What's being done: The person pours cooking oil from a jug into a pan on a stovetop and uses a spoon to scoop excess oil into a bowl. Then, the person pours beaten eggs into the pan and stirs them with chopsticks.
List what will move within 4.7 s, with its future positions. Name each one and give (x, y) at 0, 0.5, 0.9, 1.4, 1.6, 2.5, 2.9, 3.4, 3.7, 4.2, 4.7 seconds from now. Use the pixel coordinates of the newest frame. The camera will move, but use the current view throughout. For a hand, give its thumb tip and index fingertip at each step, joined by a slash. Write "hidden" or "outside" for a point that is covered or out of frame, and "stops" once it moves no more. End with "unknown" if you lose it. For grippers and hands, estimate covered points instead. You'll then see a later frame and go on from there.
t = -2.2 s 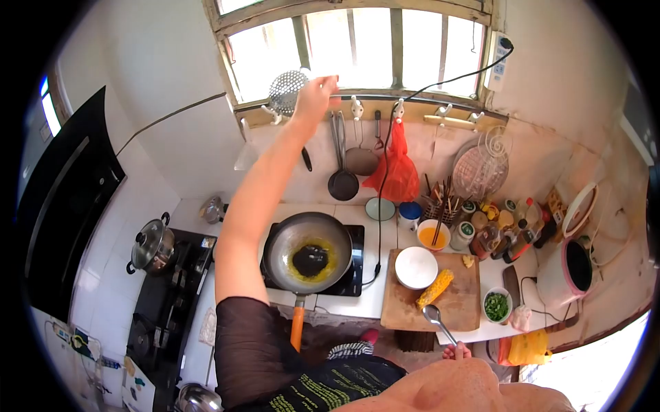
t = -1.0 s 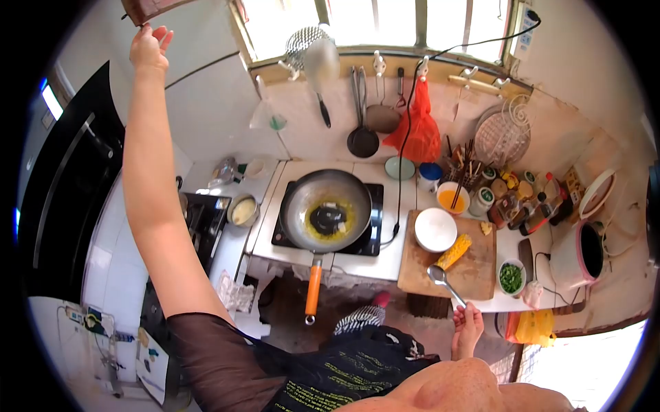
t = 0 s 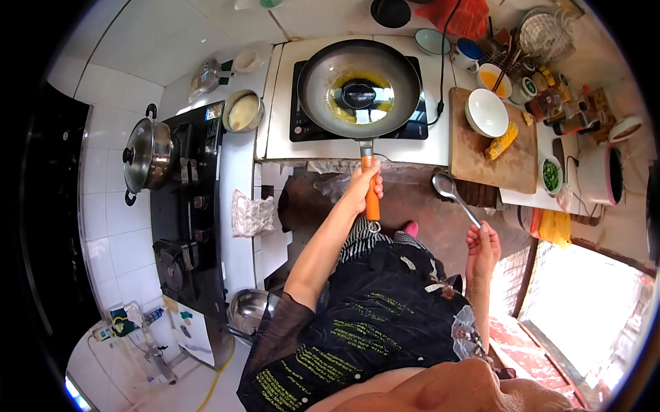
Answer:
frying pan with orange handle: (360, 91) (357, 94) (368, 92) (362, 83) (363, 91) (364, 88) (367, 92) (365, 87) (368, 92) (370, 81) (368, 90)
metal spoon: (476, 191) (450, 198) (453, 197) (457, 197) (456, 198) (443, 167) (442, 169) (440, 171) (444, 175) (444, 168) (440, 158)
left hand: (377, 161)/(377, 171) (369, 163)/(364, 174) (380, 168)/(372, 175) (373, 156)/(364, 162) (376, 169)/(367, 174) (376, 166)/(368, 170) (382, 172)/(375, 175) (377, 162)/(369, 166) (386, 171)/(378, 175) (387, 156)/(381, 160) (386, 168)/(378, 172)

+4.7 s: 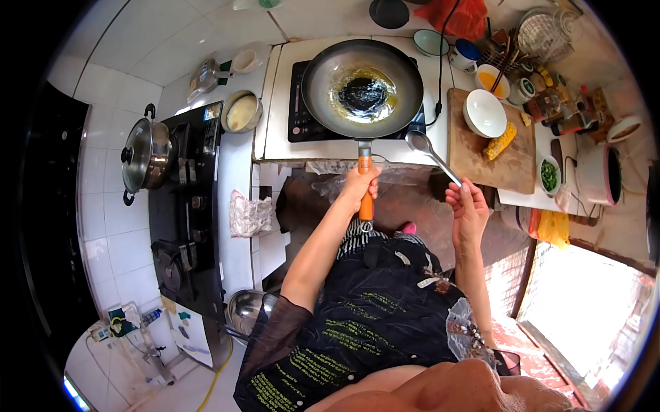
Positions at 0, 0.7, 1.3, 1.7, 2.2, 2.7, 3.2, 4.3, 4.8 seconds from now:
frying pan with orange handle: (362, 91) (363, 84) (365, 92) (359, 78) (354, 86) (361, 94) (371, 84) (357, 89) (363, 90)
metal spoon: (434, 158) (384, 156) (346, 156) (339, 139) (335, 152) (345, 162) (350, 150) (342, 156) (350, 157)
left hand: (380, 168)/(373, 173) (382, 160)/(377, 164) (384, 173)/(386, 174) (377, 157)/(377, 159) (374, 170)/(375, 172) (383, 177)/(386, 183) (387, 164)/(389, 171) (381, 169)/(384, 174) (387, 171)/(390, 175)

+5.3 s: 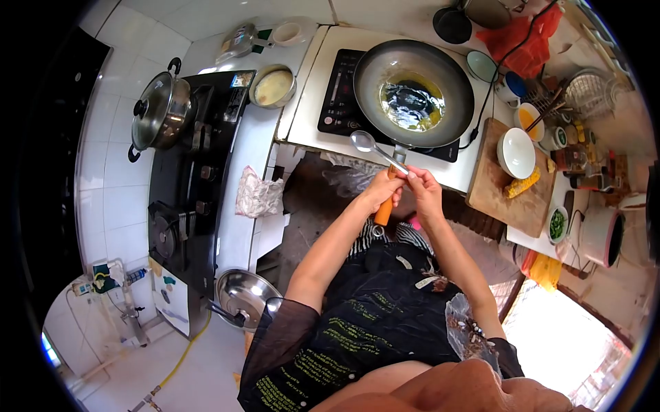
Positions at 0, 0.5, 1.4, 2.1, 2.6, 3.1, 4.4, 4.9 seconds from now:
frying pan with orange handle: (414, 96) (411, 96) (421, 88) (446, 84) (472, 98) (480, 109) (485, 97) (493, 97)
metal spoon: (379, 151) (396, 145) (459, 134) (505, 127) (509, 135) (512, 134) (496, 137) (518, 139)
left hand: (406, 179)/(403, 182) (372, 158)/(370, 158) (399, 148)/(401, 164) (426, 176)/(419, 174) (444, 189)/(437, 187) (445, 197)/(437, 192) (448, 188)/(442, 186) (457, 184)/(450, 181)
right hand: (411, 173)/(407, 168) (426, 170)/(424, 164) (478, 164)/(476, 159) (522, 157)/(518, 150) (525, 156)/(522, 149) (531, 160)/(528, 152) (516, 159)/(512, 154) (538, 167)/(534, 162)

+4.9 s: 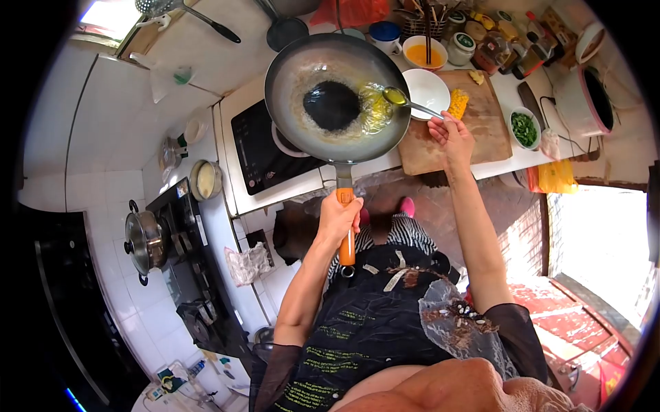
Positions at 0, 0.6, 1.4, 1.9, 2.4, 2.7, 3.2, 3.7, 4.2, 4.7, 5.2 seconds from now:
metal spoon: (412, 105) (449, 98) (401, 108) (419, 99) (451, 90) (424, 90) (397, 109) (432, 95) (447, 91) (396, 108) (405, 105)
right hand: (450, 117)/(444, 113) (466, 117)/(464, 111) (430, 116)/(426, 112) (454, 113)/(449, 109) (467, 115)/(466, 107) (455, 110)/(451, 104) (428, 118)/(423, 115) (460, 114)/(456, 108) (465, 115)/(466, 107) (422, 119)/(418, 114) (437, 120)/(431, 115)

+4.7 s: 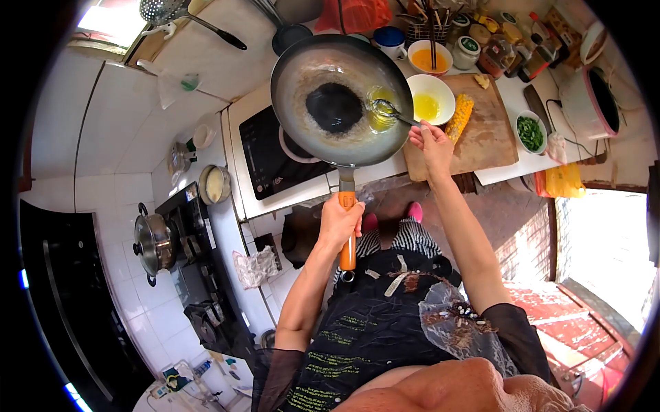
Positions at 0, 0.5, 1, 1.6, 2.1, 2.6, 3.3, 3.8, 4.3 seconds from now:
metal spoon: (398, 115) (407, 112) (448, 102) (413, 109) (388, 125) (424, 105) (424, 100) (390, 122) (415, 107)
right hand: (423, 125)/(420, 120) (439, 126)/(433, 121) (466, 127)/(464, 119) (441, 125)/(438, 118) (416, 131)/(412, 127) (456, 124)/(452, 119) (452, 120)/(448, 114) (418, 130)/(414, 126) (449, 125)/(444, 119)

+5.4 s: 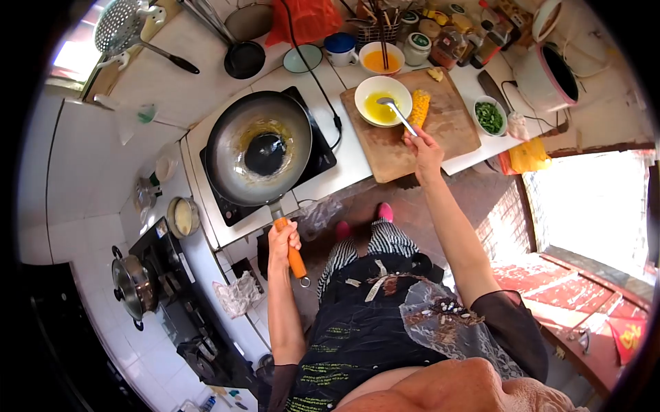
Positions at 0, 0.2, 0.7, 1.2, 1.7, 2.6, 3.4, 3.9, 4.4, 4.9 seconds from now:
frying pan with orange handle: (260, 150) (260, 148) (261, 152) (264, 164) stops
metal spoon: (398, 115) (397, 108) (391, 115) (403, 128) (401, 136) (401, 136) (401, 136) hidden hidden hidden
white bowl of beaten eggs: (382, 59) (382, 59) (382, 59) (382, 59) (382, 59) (387, 64) (362, 86) (317, 165) (313, 185) (315, 185)
pair of dark chopsticks: (383, 44) (383, 44) (383, 44) (383, 44) (383, 44) (383, 44) (403, 79) (352, 159) (340, 187) (342, 189)
left hand: (295, 223)/(289, 224) (293, 222)/(287, 223) (285, 222)/(286, 227) (250, 244)/(253, 244) (316, 119)/(316, 120) (376, 72)/(376, 73) (334, 104)/(333, 107) (228, 250)/(224, 241) (239, 253)/(231, 239) (236, 239)/(231, 225)
right hand: (412, 135)/(413, 128) (409, 136)/(410, 129) (402, 139)/(405, 133) (406, 149)/(415, 139) (430, 138)/(441, 133) (392, 48)/(397, 50) (387, 66)/(376, 58) (331, 152)/(325, 145) (325, 178)/(323, 171) (329, 178)/(326, 172)

